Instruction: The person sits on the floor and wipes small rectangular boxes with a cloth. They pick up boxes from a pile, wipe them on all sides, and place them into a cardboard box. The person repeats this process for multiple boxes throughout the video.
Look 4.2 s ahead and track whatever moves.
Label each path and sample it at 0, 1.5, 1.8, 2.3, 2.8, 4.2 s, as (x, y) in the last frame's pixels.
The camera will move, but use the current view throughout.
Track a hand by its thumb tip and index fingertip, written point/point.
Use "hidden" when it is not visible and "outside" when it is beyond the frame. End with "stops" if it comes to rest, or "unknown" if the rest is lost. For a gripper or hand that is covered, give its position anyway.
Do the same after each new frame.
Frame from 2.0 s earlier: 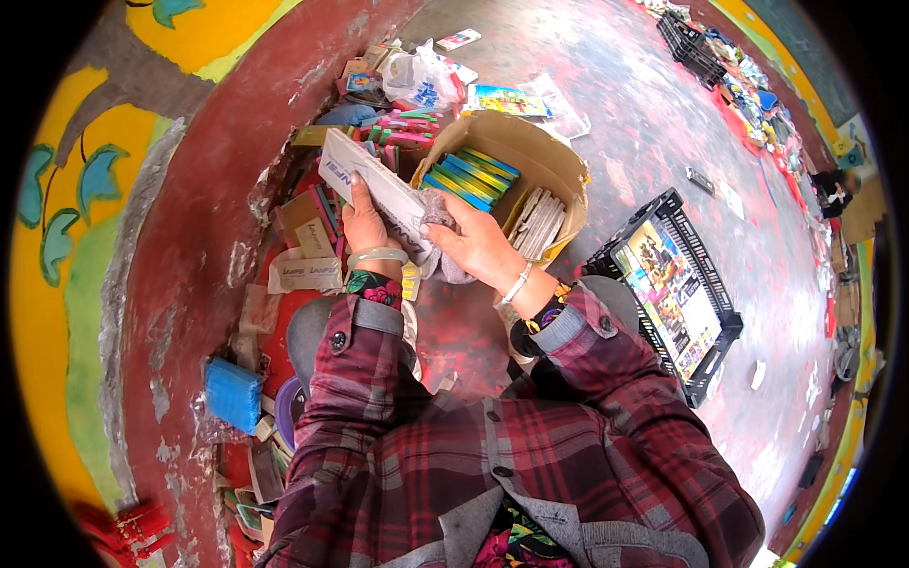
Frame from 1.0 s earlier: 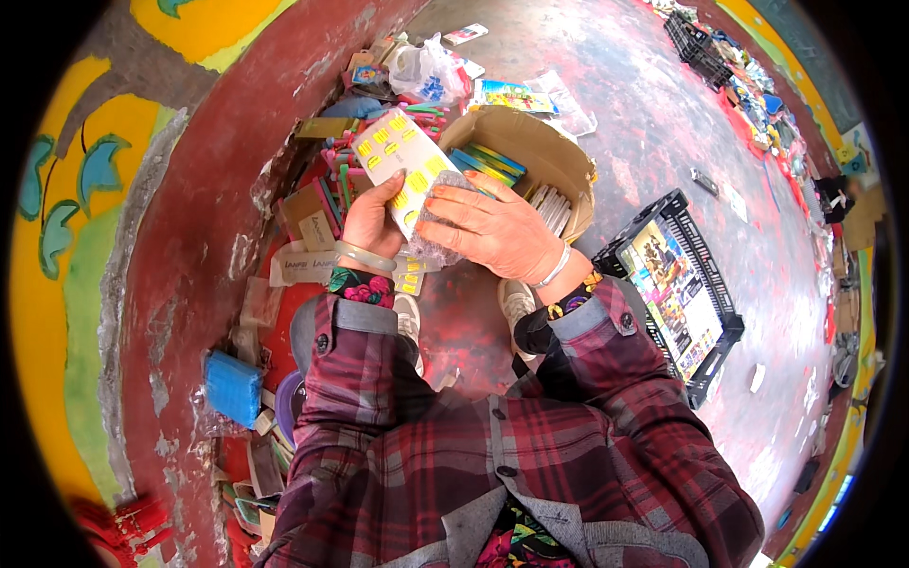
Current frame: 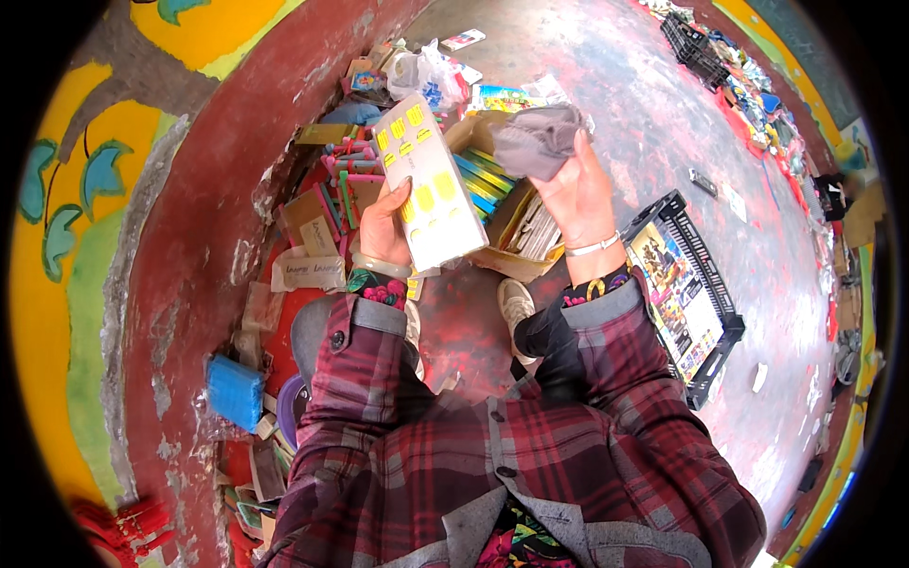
flat white box with yellow labels: (429, 182) (454, 164) (482, 249) (459, 202) (457, 195) (518, 205)
grey-purple cloth: (537, 141) (491, 171) (480, 173) (511, 180) hidden (376, 225)
left hand: (399, 179)/(418, 164) (420, 182)/(443, 181) (470, 209)/(475, 211) (421, 187)/(451, 181) (411, 177)/(439, 174) (337, 187)/(347, 193)
right hand: (577, 133)/(546, 121) (449, 223)/(440, 183) (495, 172)/(492, 140) (531, 148)/(513, 149) (479, 172)/(466, 173) (517, 215)/(517, 215)

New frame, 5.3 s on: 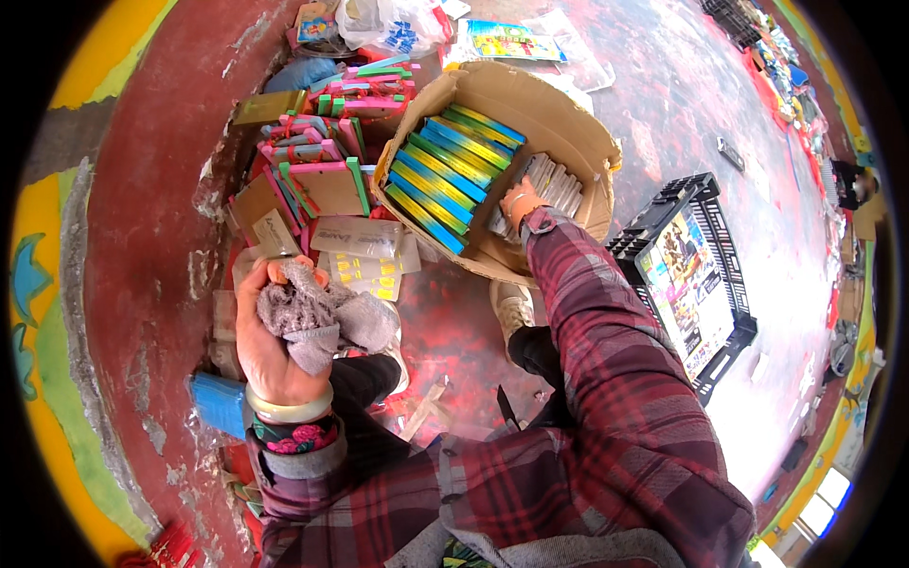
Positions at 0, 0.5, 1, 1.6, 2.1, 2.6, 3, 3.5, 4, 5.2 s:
grey-purple cloth: (321, 315) (321, 314) (374, 259) (599, 222) (609, 186) (593, 248) (614, 247) (631, 244) (610, 230) (403, 408)
flat white LANFEI box with yellow labels: (357, 237) (357, 237) (357, 237) (357, 237) (357, 237) (357, 237) (357, 237) (359, 232) (282, 276) (358, 447)
left hand: (256, 265)/(270, 281) (260, 266)/(270, 277) (327, 237)/(359, 219) (440, 333)/(453, 312) (232, 338)/(239, 330) (351, 309)/(357, 313) (359, 269)/(353, 268) (364, 238)/(358, 233) (282, 261)/(288, 248) (282, 274)/(399, 223)
right hand: (510, 219)/(509, 205) (516, 201)/(508, 191) (396, 277)/(372, 205) (651, 191)/(595, 138) (549, 235)/(577, 184) (556, 239)/(575, 185) (580, 236)/(589, 187) (586, 243)/(607, 194) (564, 256)/(585, 191) (404, 416)/(360, 372)

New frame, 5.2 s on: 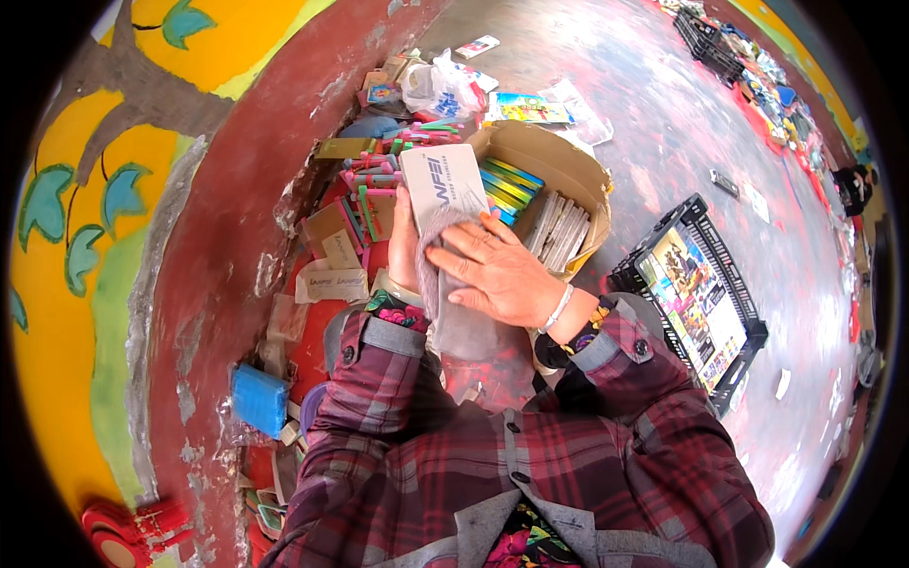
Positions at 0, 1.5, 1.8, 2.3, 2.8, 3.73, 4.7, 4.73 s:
grey-purple cloth: (457, 284) (501, 190) (479, 219) (485, 250) (481, 282) (477, 224) (499, 197) (498, 197)
flat white LANFEI box with yellow labels: (447, 213) (476, 241) (440, 221) (405, 215) (404, 203) (434, 203) (502, 261) (503, 260)
left hand: (398, 190)/(462, 178) (457, 208)/(463, 194) (403, 190)/(416, 176) (354, 189)/(377, 168) (366, 190)/(407, 171) (403, 186)/(426, 177) (502, 234)/(488, 229) (501, 234)/(488, 229)
right hand: (456, 297)/(434, 250) (502, 177)/(492, 154) (472, 218)/(463, 195) (469, 226)/(455, 215) (468, 233)/(453, 241) (481, 234)/(488, 192) (512, 193)/(508, 167) (514, 192)/(510, 166)

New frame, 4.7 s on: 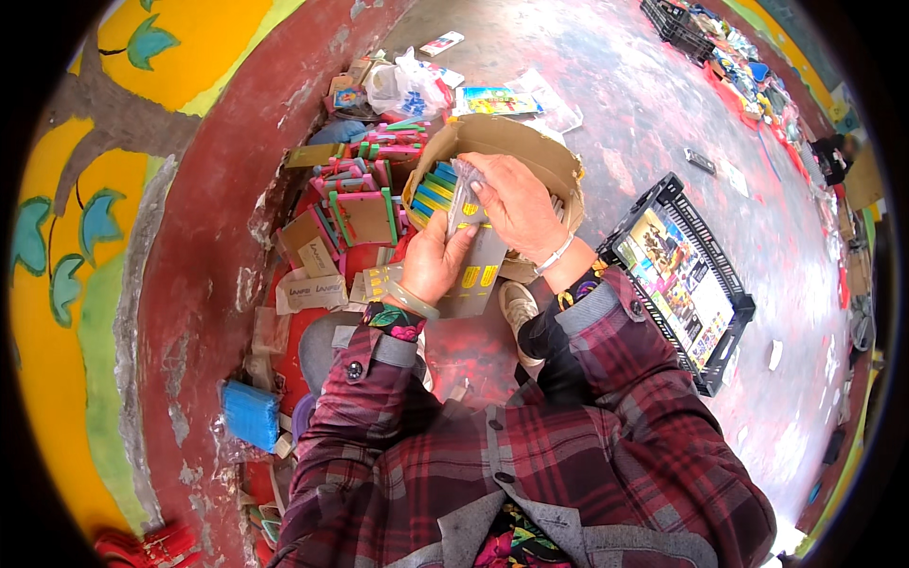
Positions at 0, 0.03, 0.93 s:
grey-purple cloth: (463, 192) (462, 192) (493, 170)
flat white LANFEI box with yellow labels: (470, 256) (471, 256) (456, 233)
left hand: (471, 229)/(457, 225) (470, 228)/(456, 225) (421, 201)/(447, 182)
right hand: (477, 187)/(470, 161) (478, 185)/(472, 159) (519, 123)/(508, 101)

